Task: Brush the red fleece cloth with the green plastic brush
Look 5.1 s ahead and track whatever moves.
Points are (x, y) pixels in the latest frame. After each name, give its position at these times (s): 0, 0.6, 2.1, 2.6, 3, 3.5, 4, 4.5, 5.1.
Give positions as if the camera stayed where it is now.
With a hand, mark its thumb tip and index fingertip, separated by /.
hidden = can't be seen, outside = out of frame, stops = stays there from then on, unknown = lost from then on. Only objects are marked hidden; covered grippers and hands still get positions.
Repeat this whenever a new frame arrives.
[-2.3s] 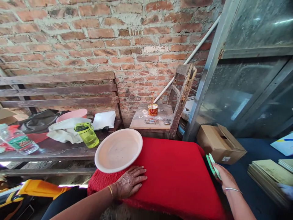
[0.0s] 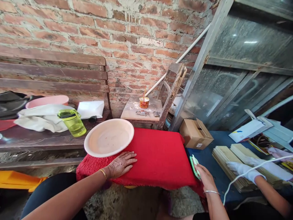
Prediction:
green plastic brush: (195, 167) (173, 166) (163, 175) (162, 175) (157, 172) (126, 171) (126, 169) (137, 162) (155, 162)
left hand: (131, 164)/(137, 161) (131, 165)/(137, 161) (133, 166)/(138, 160) (127, 164)/(132, 159) (121, 166)/(126, 165) (114, 162)/(117, 163) (111, 162)/(115, 160) (112, 163)/(115, 162) (119, 165)/(121, 165)
right hand: (197, 164)/(195, 164) (171, 170)/(172, 165) (162, 185)/(163, 179) (158, 183)/(161, 177) (156, 178)/(158, 173) (128, 179)/(128, 173) (126, 176)/(128, 169) (134, 167)/(138, 163) (151, 168)/(155, 165)

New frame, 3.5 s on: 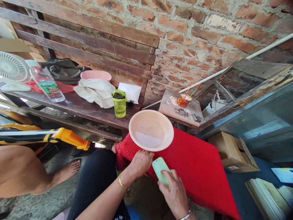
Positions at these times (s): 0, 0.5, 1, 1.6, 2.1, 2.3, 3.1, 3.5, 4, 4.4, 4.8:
green plastic brush: (162, 171) (163, 170) (175, 167) (195, 176) (222, 203) (182, 184) (214, 207) (177, 179) (179, 174) (206, 180) (177, 161)
left hand: (150, 157)/(152, 158) (146, 155)/(149, 154) (148, 157)/(150, 157) (154, 161)/(156, 162) (154, 161)/(157, 162) (155, 161)/(158, 160) (155, 161)/(160, 159) stops
right hand: (164, 181)/(163, 174) (164, 178)/(164, 171) (173, 173)/(174, 168) (191, 182)/(192, 178) (212, 202)/(214, 198) (184, 194)/(184, 188) (210, 213)/(211, 207) (180, 189)/(180, 183) (179, 183)/(179, 179) (200, 182)/(201, 180) (179, 169)/(179, 164)

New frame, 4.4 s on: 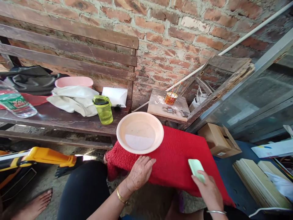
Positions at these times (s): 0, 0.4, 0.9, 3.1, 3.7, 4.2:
green plastic brush: (197, 170) (170, 158) (166, 157) (198, 143) (210, 154) (167, 145)
left hand: (148, 166)/(156, 161) (147, 165)/(154, 161) (149, 166)/(156, 163) (202, 150)/(195, 143) (214, 162)/(205, 152) (171, 150)/(166, 145)
right hand: (192, 174)/(194, 171) (172, 165)/(172, 160) (169, 163)/(169, 159) unknown

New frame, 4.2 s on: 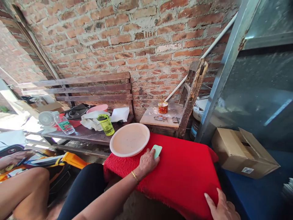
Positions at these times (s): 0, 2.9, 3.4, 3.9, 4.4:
green plastic brush: (156, 152) (205, 162) (164, 150) (181, 159) (181, 166)
left hand: (159, 157)/(156, 152) (209, 170)/(199, 160) (168, 157)/(164, 150) (187, 169)/(180, 160) (184, 176)/(179, 164)

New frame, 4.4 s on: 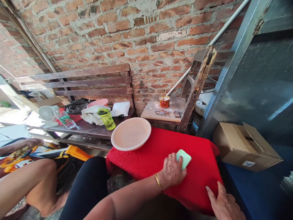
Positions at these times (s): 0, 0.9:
green plastic brush: (182, 159) (154, 158)
left hand: (185, 170)/(181, 158) (153, 162)/(152, 155)

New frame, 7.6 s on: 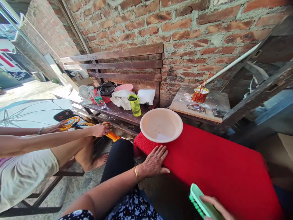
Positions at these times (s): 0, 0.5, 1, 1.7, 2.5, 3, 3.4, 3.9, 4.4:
left hand: (171, 173)/(168, 151) (190, 180)/(187, 156) (192, 176)/(186, 152) (194, 177)/(185, 151) (181, 180)/(176, 154) (186, 183)/(181, 156) (173, 179)/(169, 154) (177, 176)/(171, 153) (180, 170)/(174, 148)

